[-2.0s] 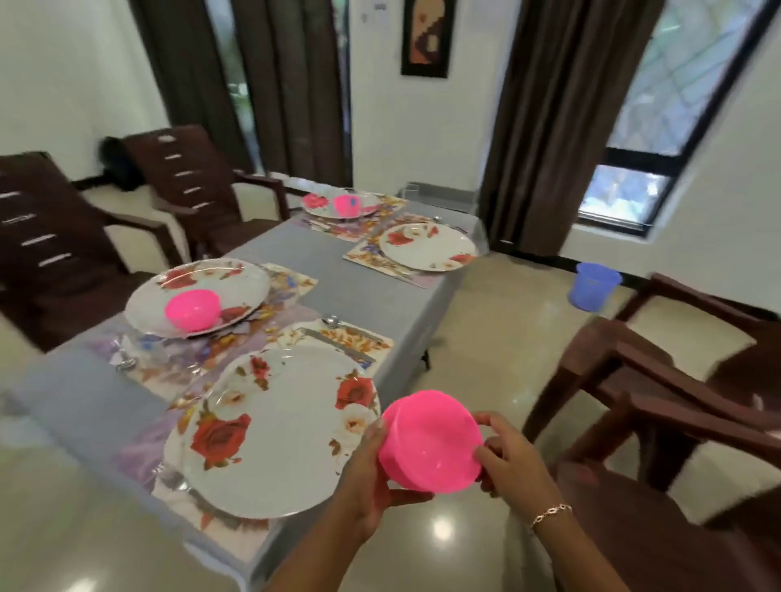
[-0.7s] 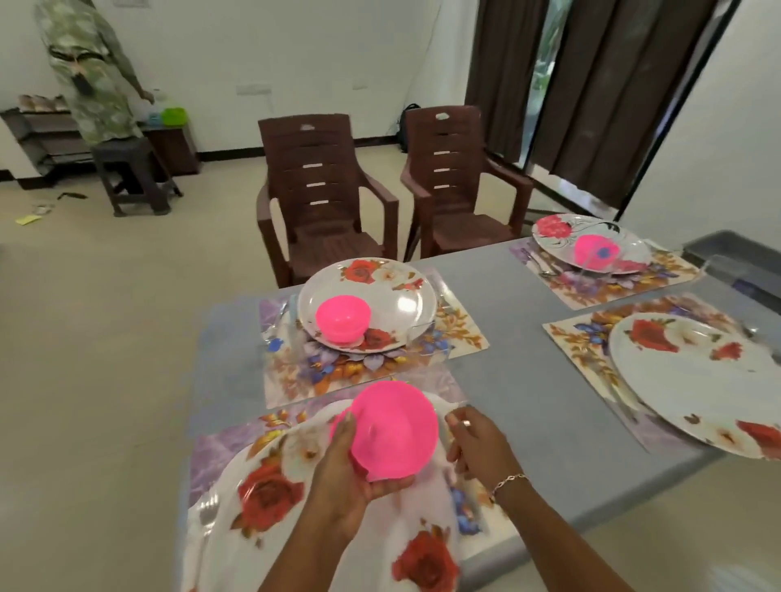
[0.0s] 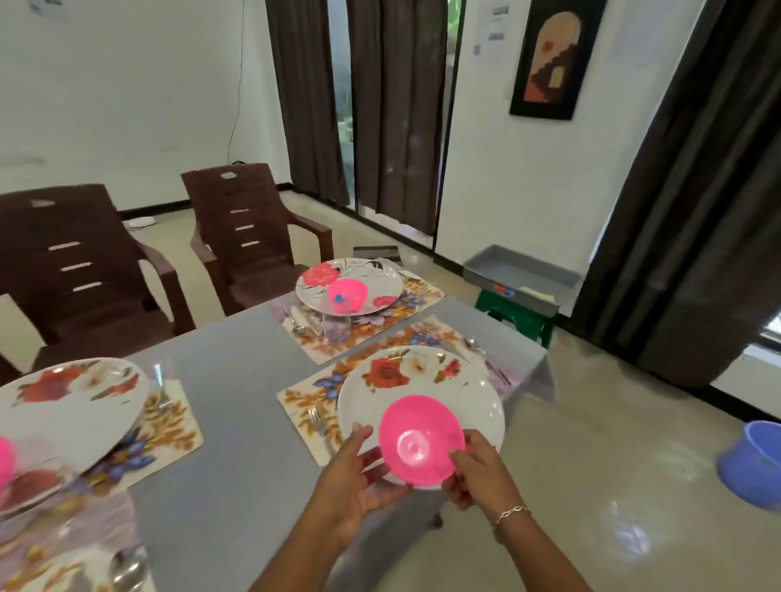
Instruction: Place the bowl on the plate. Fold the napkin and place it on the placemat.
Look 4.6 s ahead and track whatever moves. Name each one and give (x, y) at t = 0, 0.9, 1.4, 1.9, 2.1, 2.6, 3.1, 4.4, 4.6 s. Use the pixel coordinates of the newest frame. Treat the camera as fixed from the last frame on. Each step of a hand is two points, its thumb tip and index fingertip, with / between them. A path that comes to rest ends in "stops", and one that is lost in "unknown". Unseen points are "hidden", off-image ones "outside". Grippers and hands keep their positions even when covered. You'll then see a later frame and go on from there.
pink plastic bowl: (421, 439) (419, 356) stops
pale yellow napkin: (537, 294) (537, 294) (537, 294) (537, 294) (537, 294) (537, 294) (537, 294) (535, 291) (543, 273)
left hand: (374, 428)/(384, 434) (363, 350)/(369, 352) (410, 368)/(408, 371) (508, 319)/(508, 321) (529, 303)/(530, 304) (543, 262)/(544, 265) (546, 244)/(545, 249) (536, 265)/(537, 271) (542, 259)/(542, 264)
right hand: (452, 457)/(443, 444) (442, 359)/(436, 356) (464, 350)/(461, 353) (552, 326)/(551, 327) (578, 316)/(578, 317) (582, 280)/(581, 283) (580, 268)/(580, 268) (547, 292)/(549, 292) (547, 273)/(551, 268)

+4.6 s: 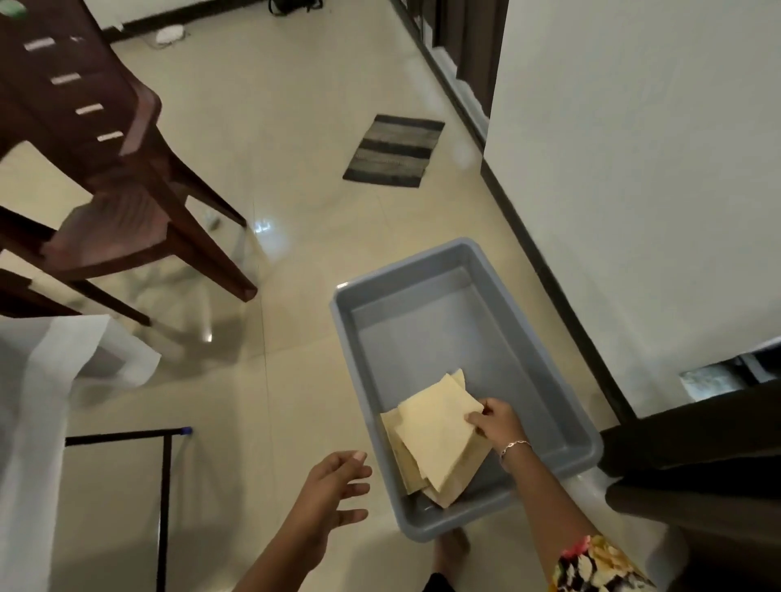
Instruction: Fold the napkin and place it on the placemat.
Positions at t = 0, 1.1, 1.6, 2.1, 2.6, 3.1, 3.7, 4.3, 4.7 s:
pale yellow napkin: (438, 427) (441, 437) (419, 403) (296, 344) (209, 378) (151, 385) (15, 487) outside outside
left hand: (361, 453)/(368, 459) (389, 426)/(391, 429) (401, 377)/(399, 384) (200, 314)/(203, 320) (81, 367)/(81, 362) (14, 431)/(6, 438) outside outside outside
right hand: (465, 422)/(475, 421) (495, 421)/(495, 407) (486, 421)/(488, 394) (349, 379)/(348, 326) (274, 360)/(265, 309) (229, 318)/(213, 314) outside outside outside

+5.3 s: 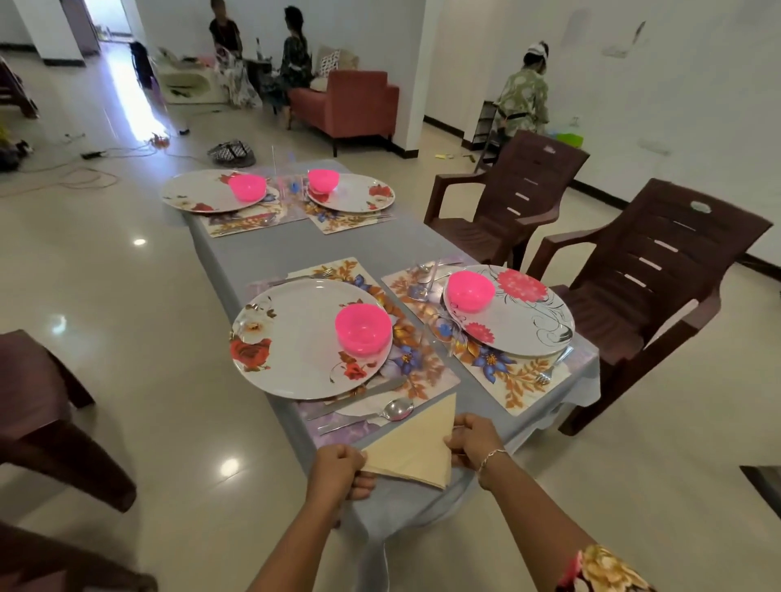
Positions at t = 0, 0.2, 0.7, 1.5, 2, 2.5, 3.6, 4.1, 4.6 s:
pale yellow napkin: (419, 447) (415, 450) (396, 447) hidden hidden hidden hidden hidden (410, 434)
left hand: (361, 456)/(364, 464) (360, 455)/(360, 461) (469, 476)/(446, 460) outside outside outside outside outside outside
right hand: (451, 444)/(443, 431) (449, 449)/(439, 434) (550, 530)/(540, 505) outside outside outside outside outside outside

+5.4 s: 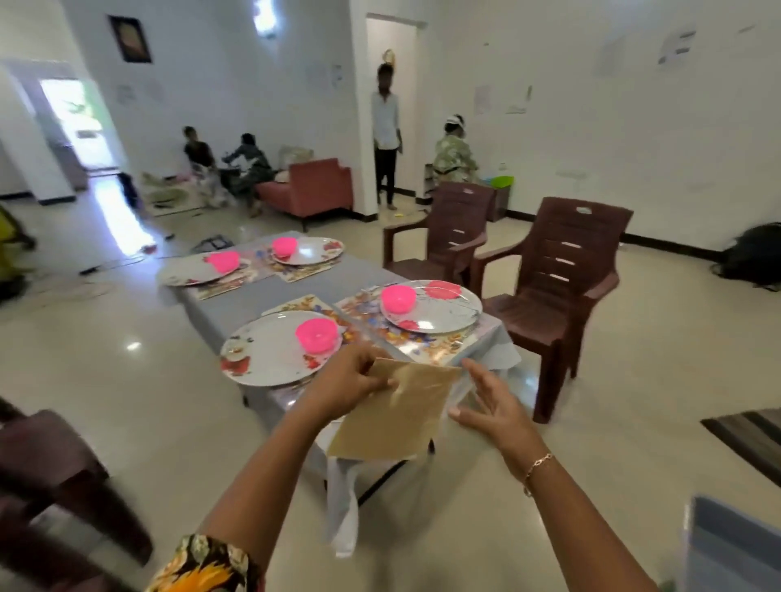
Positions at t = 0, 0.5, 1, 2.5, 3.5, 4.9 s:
pale yellow napkin: (397, 411) (192, 379) (131, 358) (120, 239) (226, 267) (227, 272)
left hand: (398, 380)/(401, 376) (157, 395)/(173, 390) (82, 379)/(91, 380) (117, 264)/(133, 272) (221, 280)/(225, 281) (229, 342)/(230, 348)
right hand: (445, 412)/(456, 363) (229, 330)/(226, 329) (183, 328)/(184, 316) (146, 238)/(138, 235) (240, 272)/(238, 269) (212, 366)/(225, 359)

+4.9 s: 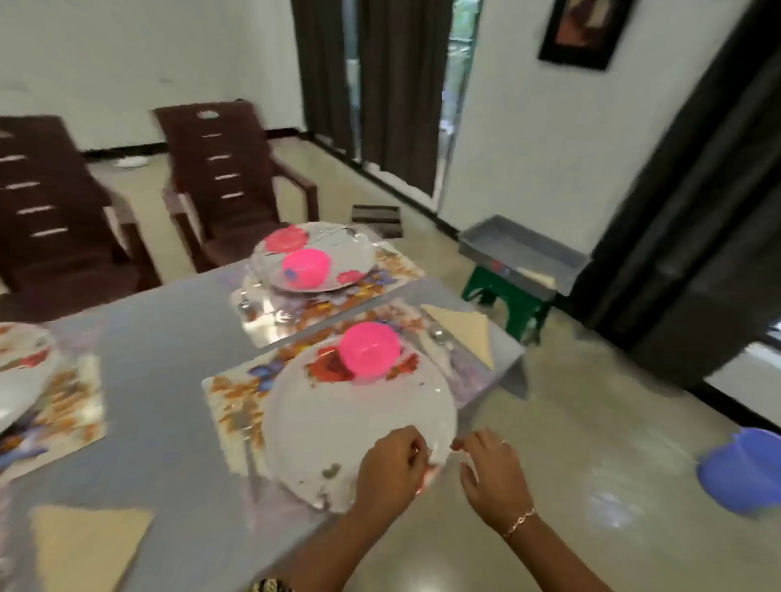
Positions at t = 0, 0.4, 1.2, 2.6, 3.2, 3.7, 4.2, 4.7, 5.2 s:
pale yellow napkin: (536, 277) (536, 277) (536, 277) (527, 271) (552, 210) (537, 170) (447, 151) (374, 144) (304, 128)
left hand: (424, 445)/(423, 451) (582, 386)/(587, 395) (573, 250)/(575, 255) (515, 252)/(517, 248) (522, 231)/(522, 234) (521, 183)/(516, 191) (425, 166)/(429, 158) (354, 159)/(361, 146) (298, 144)/(294, 134)
right hand: (463, 472)/(451, 450) (626, 431)/(618, 405) (615, 267)/(605, 262) (537, 280)/(540, 275) (549, 225)/(554, 219) (542, 159)/(540, 159) (459, 148)/(458, 144) (377, 131)/(377, 129) (295, 116)/(295, 112)

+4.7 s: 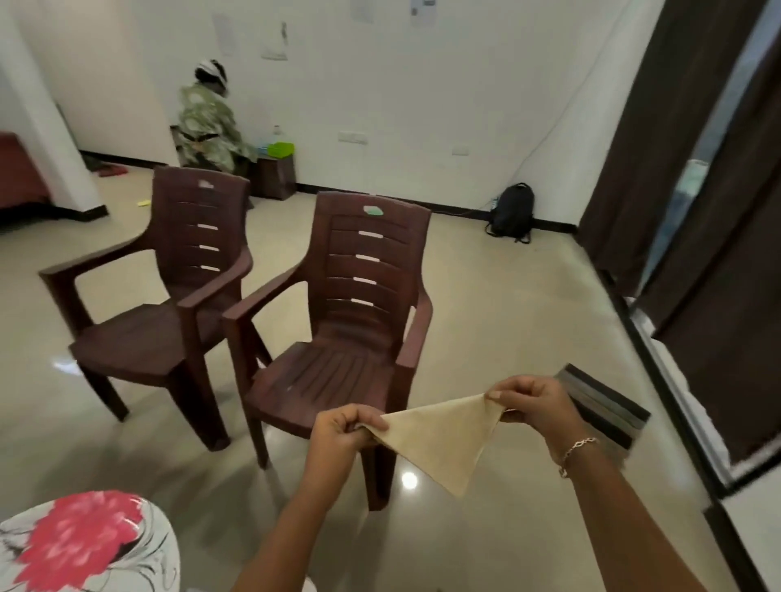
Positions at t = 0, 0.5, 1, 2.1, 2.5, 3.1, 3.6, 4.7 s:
pale yellow napkin: (442, 437) (361, 306) (164, 323) outside outside outside hidden hidden
left hand: (369, 438)/(386, 429) (325, 328)/(319, 313) (149, 320)/(156, 316) outside outside outside outside outside
right hand: (492, 397)/(487, 397) (360, 277)/(351, 274) (134, 285)/(123, 279) outside outside outside outside outside

